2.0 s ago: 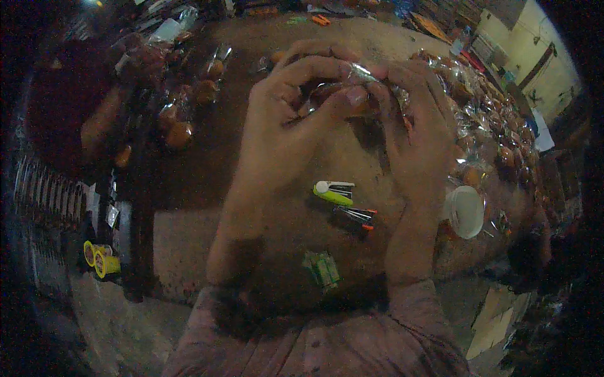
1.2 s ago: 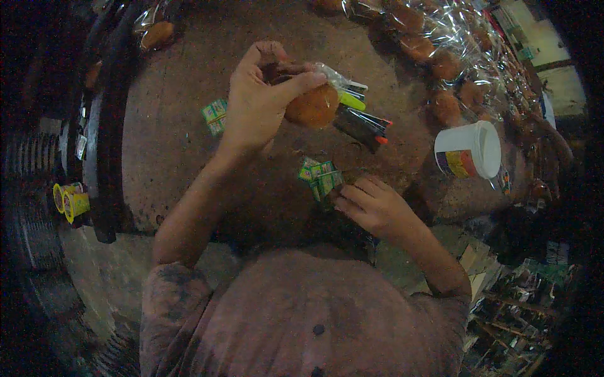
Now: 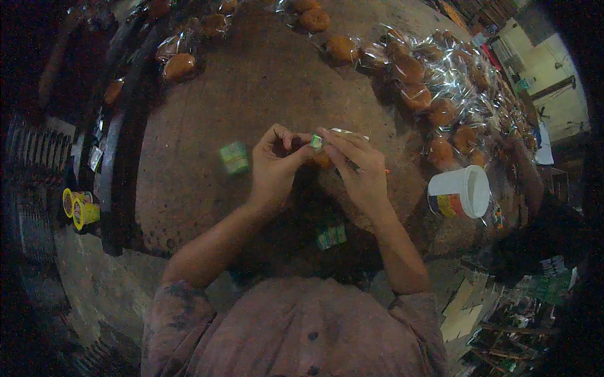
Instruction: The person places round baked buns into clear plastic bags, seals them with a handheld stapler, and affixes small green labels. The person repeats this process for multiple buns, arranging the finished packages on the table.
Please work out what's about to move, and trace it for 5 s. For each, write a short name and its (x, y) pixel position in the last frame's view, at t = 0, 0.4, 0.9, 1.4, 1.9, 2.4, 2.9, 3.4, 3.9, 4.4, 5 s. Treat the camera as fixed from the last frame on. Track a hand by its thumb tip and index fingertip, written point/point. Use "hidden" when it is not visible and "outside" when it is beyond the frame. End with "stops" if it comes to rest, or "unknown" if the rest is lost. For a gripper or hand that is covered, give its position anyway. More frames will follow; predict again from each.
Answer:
green and white stapler: (351, 135) (351, 135) (341, 140) (336, 124) (327, 109) (310, 127) (314, 118) (335, 134) (478, 109) (395, 158) (395, 158)
bun in clear plastic bag: (321, 157) (322, 159) (319, 153) (302, 145) (308, 148) (309, 155) (309, 149) (306, 150) (450, 78) hidden hidden
bun in clear plastic bag: hidden hidden hidden hidden hidden hidden hidden hidden hidden (428, 93) (328, 156)
small green label: (317, 141) (330, 142) (323, 138) (306, 125) (309, 134) (313, 141) (307, 131) (302, 130) hidden hidden hidden
left hand: (312, 146)/(290, 148) (315, 153)/(296, 150) (310, 141)/(289, 143) (296, 129)/(275, 138) (304, 141)/(284, 151) (314, 150)/(292, 163) (302, 142)/(286, 155) (296, 138)/(281, 125) (275, 129)/(275, 122) (271, 123)/(273, 122) (335, 159)/(325, 121)
right hand: (331, 150)/(325, 131) (331, 148)/(333, 138) (347, 138)/(347, 115) (352, 133)/(350, 114) (366, 85)/(348, 86) (350, 99)/(333, 101) (355, 79)/(339, 87) (311, 139)/(317, 126) (476, 84)/(463, 82) (416, 68)/(424, 75) (355, 124)/(350, 116)

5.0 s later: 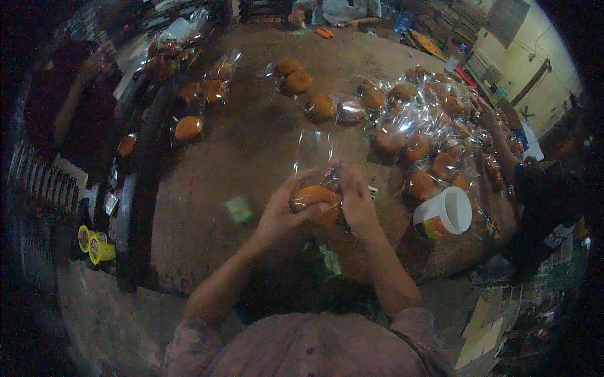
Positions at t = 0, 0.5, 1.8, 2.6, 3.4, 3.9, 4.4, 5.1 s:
green and white stapler: (370, 193) (357, 200) (377, 190) (369, 199) (369, 199) (369, 199) (369, 199) hidden
bun in clear plastic bag: (316, 202) (286, 188) (299, 195) (301, 238) (327, 213) (345, 222) (336, 210) (343, 201)
left hand: (322, 203)/(311, 172) (297, 185)/(284, 168) (310, 198)/(302, 178) (303, 237)/(310, 214) (302, 184)/(317, 172) (317, 201)/(340, 205) (324, 183)/(334, 189) (338, 191)/(342, 182)
right hand: (336, 172)/(332, 166) (362, 201)/(360, 181) (373, 187)/(378, 173) (355, 236)/(355, 229) (374, 183)/(360, 189) (372, 194)/(366, 198) (348, 199)/(351, 180) (357, 190)/(362, 173)

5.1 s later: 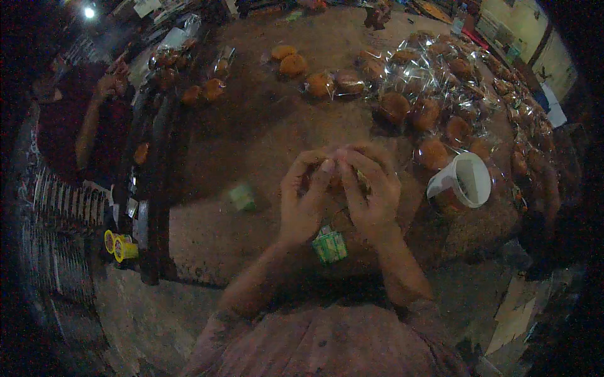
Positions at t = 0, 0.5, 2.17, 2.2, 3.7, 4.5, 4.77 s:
bun in clear plastic bag: (332, 179) (332, 176) (317, 196) (318, 192) (321, 199) (317, 209) (318, 216)
small green label: hidden hidden (358, 175) (357, 173) (323, 182) hidden hidden
white paper slip: hidden hidden (378, 172) (368, 161) (328, 152) stops
left hand: (329, 169)/(333, 159) (333, 167)/(334, 158) (314, 180)/(293, 168) (314, 178)/(293, 167) (311, 185)/(294, 185) (319, 199)/(303, 202) (324, 207)/(307, 207)
right hand: (344, 166)/(346, 146) (344, 168)/(343, 151) (364, 181)/(365, 174) (361, 175)/(363, 166) (343, 179)/(344, 165) (344, 151)/(333, 160) (315, 159)/(326, 162)

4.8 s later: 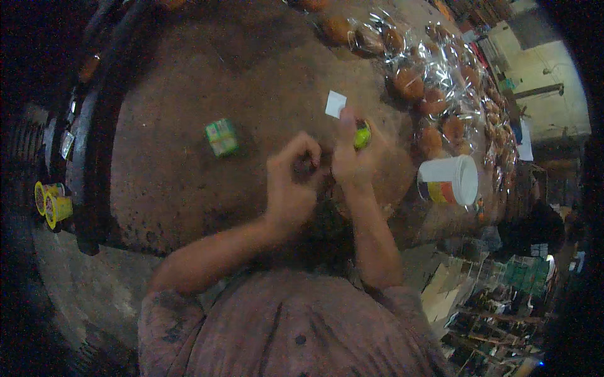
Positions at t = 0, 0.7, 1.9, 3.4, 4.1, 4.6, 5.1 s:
green and white stapler: (361, 135) (393, 137) (379, 137) (380, 138) (394, 162) (360, 170) (355, 168)
bun in clear plastic bag: (324, 177) (328, 162) (338, 172) (334, 172) (331, 162) (327, 162) (326, 165)
small green label: hidden (332, 140) (343, 151) (344, 149) (331, 134) (336, 135) (338, 137)
left hand: (330, 167)/(314, 165) (322, 142)/(314, 131) (333, 159)/(328, 155) (335, 159)/(330, 152) (316, 133)/(309, 138) (320, 139)/(315, 139) (324, 144)/(321, 144)
right hand: (340, 110)/(345, 117) (383, 126)/(394, 123) (425, 118)/(380, 113) (405, 114)/(384, 113) (405, 137)/(395, 134) (347, 174)/(363, 150) (341, 170)/(359, 150)

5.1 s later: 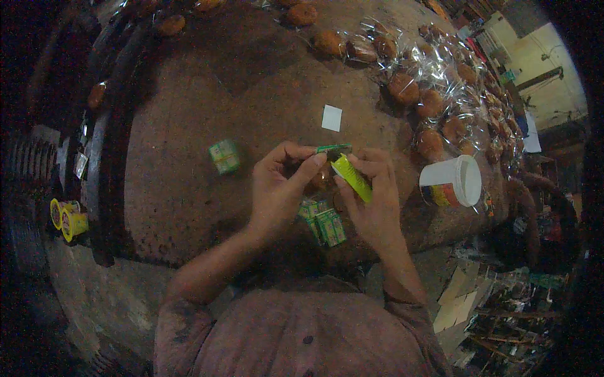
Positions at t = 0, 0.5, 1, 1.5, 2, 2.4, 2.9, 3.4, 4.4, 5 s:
green and white stapler: (351, 177) (356, 172) (359, 172) (355, 172) (401, 151) (385, 184) (394, 203) (395, 247) (457, 146) (439, 127)
bun in clear plastic bag: (323, 176) (321, 177) (324, 175) (324, 178) (336, 180) (334, 182) (339, 158) (343, 178) (344, 154) hidden
small green label: (332, 149) (332, 148) (331, 147) (331, 150) (338, 157) (342, 160) (355, 179) (362, 218) (358, 125) hidden
left hand: (319, 157)/(317, 157) (320, 157)/(316, 161) (318, 156)/(314, 157) (317, 162)/(313, 159) (321, 159)/(318, 160) (328, 167)/(325, 165) (340, 190)/(345, 180) (334, 229)/(337, 236) (282, 135)/(284, 125) (254, 128)/(265, 121)
right hand: (339, 181)/(353, 159) (338, 177)/(351, 155) (336, 177)/(351, 156) (333, 179)/(348, 158) (387, 151)/(386, 137) (348, 179)/(358, 165) (357, 195)/(368, 183) (363, 230)/(379, 227) (374, 135)/(378, 125) (380, 118)/(396, 108)

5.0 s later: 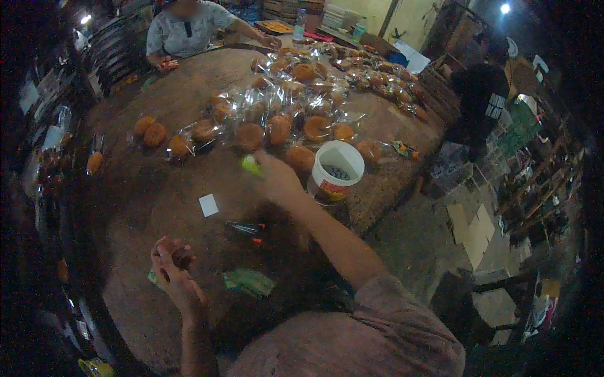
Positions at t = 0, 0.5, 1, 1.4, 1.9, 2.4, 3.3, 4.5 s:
green and white stapler: (252, 166) (249, 202) (242, 204) stops
bun in clear plastic bag: (249, 136) (249, 136) (249, 136) (213, 170) (190, 144) (194, 164) (160, 170) (175, 148)
left hand: (160, 251)/(166, 241) (163, 251)/(172, 244) (178, 236)/(184, 230) (213, 171)/(207, 160) (161, 141)/(169, 133) (155, 142)/(182, 141) (120, 153)/(145, 157) (149, 138)/(152, 126)
right hand: (248, 175)/(257, 156) (254, 193)/(255, 181) (249, 130)/(261, 124) (223, 133)/(222, 132) (204, 111)/(206, 113) (197, 96)/(200, 117) (156, 152)/(155, 135) (170, 137)/(161, 120)

